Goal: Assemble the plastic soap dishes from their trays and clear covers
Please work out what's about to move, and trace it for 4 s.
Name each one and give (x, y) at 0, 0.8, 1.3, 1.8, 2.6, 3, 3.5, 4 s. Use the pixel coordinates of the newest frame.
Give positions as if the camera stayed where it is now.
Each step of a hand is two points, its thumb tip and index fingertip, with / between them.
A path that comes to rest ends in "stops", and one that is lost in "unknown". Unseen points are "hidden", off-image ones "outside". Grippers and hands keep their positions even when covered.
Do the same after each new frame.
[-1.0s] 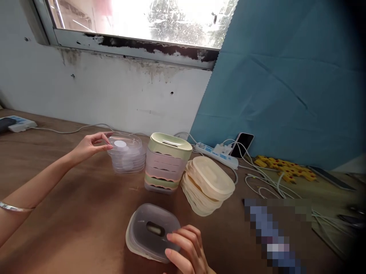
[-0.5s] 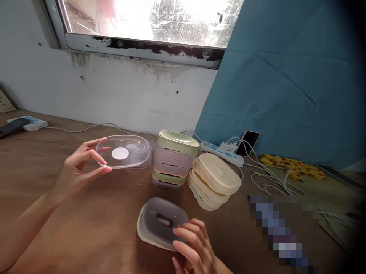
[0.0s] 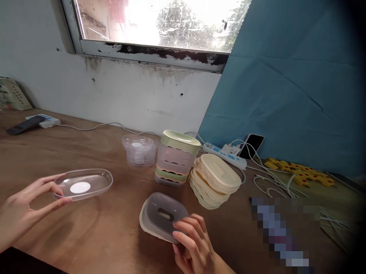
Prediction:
gray slotted soap dish shell: (164, 215) (167, 214) (177, 206) (169, 209) (165, 217) (161, 227) (160, 226) (161, 222)
cream soap tray: (150, 227) (154, 224) (163, 219) (161, 222) hidden hidden hidden hidden
clear cover with round sticker: (83, 184) (115, 206) (120, 212) (120, 211) (116, 205) (159, 225) (158, 219) (160, 217)
left hand: (68, 198)/(58, 197) (98, 219)/(90, 218) (103, 227)/(97, 229) (105, 222)/(102, 193) (102, 192)/(106, 192) (137, 223)/(154, 220) (149, 239)/(160, 209) (151, 235)/(165, 212)
right hand: (182, 241)/(174, 235) (174, 236)/(175, 205) (181, 222)/(185, 199) (172, 228)/(180, 200) (171, 243)/(172, 200) (168, 258)/(178, 195) (166, 249)/(167, 215) (166, 247)/(166, 218)

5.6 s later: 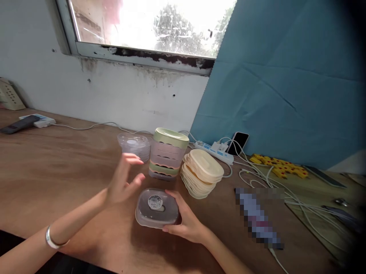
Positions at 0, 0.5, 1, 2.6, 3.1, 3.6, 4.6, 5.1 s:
gray slotted soap dish shell: (157, 209) (158, 207) (156, 208) (156, 225) (255, 233) (206, 146) hidden hidden
clear cover with round sticker: (157, 205) (157, 204) (156, 205) (156, 221) (259, 230) (206, 144) hidden hidden
clear cover with round sticker: (134, 142) (135, 141) (83, 111) (114, 171) (136, 188) (152, 215) stops
left hand: (143, 172)/(143, 161) (125, 145)/(124, 144) (92, 127)/(92, 134) (95, 173)/(97, 184) (120, 178)/(130, 202) (152, 196)/(140, 200) (152, 199)/(138, 198) (151, 200)/(138, 198)
right hand: (164, 229)/(166, 192) (164, 230)/(165, 192) (164, 231)/(165, 192) (165, 265)/(164, 208) (265, 245)/(264, 231) (207, 147)/(211, 146) unknown

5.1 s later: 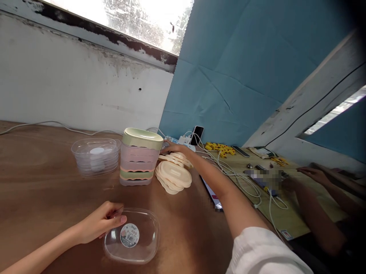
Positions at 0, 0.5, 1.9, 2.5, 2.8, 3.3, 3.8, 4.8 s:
clear cover with round sticker: (132, 236) (132, 236) (88, 177) (90, 179) (84, 176) (89, 175) (100, 178) (119, 226)
green slotted soap dish shell: (143, 138) (143, 138) (143, 138) (140, 136) (148, 125) (128, 240) (128, 232) (121, 248)
cream soap tray: (176, 174) (176, 174) (134, 247) outside outside outside outside outside
left hand: (130, 219)/(111, 222) (129, 217)/(111, 221) (103, 180)/(93, 195) (102, 178)/(90, 196) (95, 177)/(87, 196) (99, 178)/(89, 195) (104, 178)/(93, 196) (118, 192)/(103, 208)

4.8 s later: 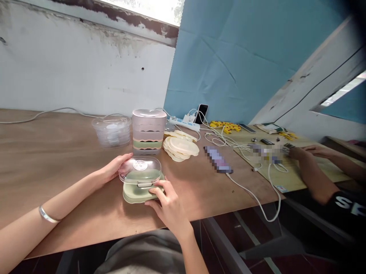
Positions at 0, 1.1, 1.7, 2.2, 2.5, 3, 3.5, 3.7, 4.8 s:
clear cover with round sticker: (140, 170) (147, 181) (209, 167) stops
green slotted soap dish shell: (143, 186) (148, 184) (209, 170) stops
cream soap tray: (184, 146) (184, 146) (184, 146) (184, 146) (185, 146) (178, 156) (147, 183) (147, 183) (143, 195)
pink slotted soap dish shell: (149, 118) (149, 118) (149, 118) (149, 118) (149, 118) (149, 118) (149, 118) (149, 118) (146, 179)
left hand: (135, 154)/(125, 165) (147, 197)/(154, 172) (142, 188)/(144, 172) (141, 193)/(145, 175) (141, 192)/(144, 175) (140, 190)/(143, 176) (126, 160)/(132, 149) (141, 129)/(135, 111) (132, 188)/(133, 182)
right hand: (148, 200)/(149, 194) (149, 199)/(158, 175) (210, 184)/(223, 172) (163, 188)/(166, 177) (178, 164)/(182, 151) (179, 167)/(175, 159) (138, 199)/(138, 192) (146, 197)/(139, 199) (157, 189)/(160, 175)

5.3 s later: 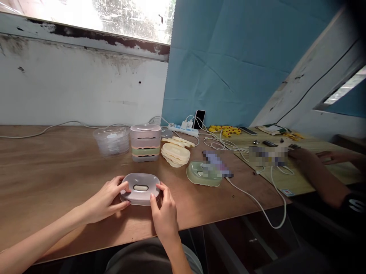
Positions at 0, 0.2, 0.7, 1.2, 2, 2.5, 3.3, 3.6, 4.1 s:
pink slotted soap dish shell: (140, 188) (138, 190) (138, 189) (137, 191) (139, 191) (141, 190) (164, 185) (174, 181) (173, 181)
clear cover with round sticker: (113, 135) (113, 135) (113, 137) (129, 180) (139, 186) (141, 185) (164, 181) (175, 177) (174, 178)
left hand: (127, 200)/(128, 195) (121, 184)/(127, 184) (104, 138)/(100, 138) (122, 160)/(118, 173) (129, 193)/(129, 177) (131, 191)/(135, 170) (130, 181)/(136, 169) (131, 190)/(138, 186) (130, 192)/(138, 187)
right hand: (155, 195)/(155, 186) (154, 195)/(154, 186) (153, 196)/(152, 186) (152, 198)/(162, 176) (146, 203)/(158, 179) (148, 199)/(157, 183) (149, 200)/(148, 186) (154, 189)/(153, 178) (163, 141)/(160, 128)

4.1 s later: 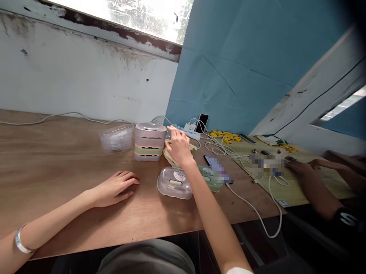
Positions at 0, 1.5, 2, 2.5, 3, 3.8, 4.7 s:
pink slotted soap dish shell: (150, 131) (186, 137) (208, 119) (125, 178) (143, 193) (141, 185) (141, 198)
cream soap tray: hidden (183, 142) (197, 122) (119, 210) (119, 210) (141, 207) (138, 216)
left hand: (132, 190)/(140, 187) (131, 191)/(139, 187) (131, 184)/(137, 178) (129, 180)/(134, 159) (128, 213)/(141, 172) (130, 197)/(139, 173) (124, 217)/(143, 189)
right hand: (169, 142)/(166, 128) (191, 146)/(192, 140) (206, 135)/(209, 130) (150, 191)/(137, 186) (162, 209)/(151, 188) (153, 206)/(151, 193) (132, 227)/(144, 190)

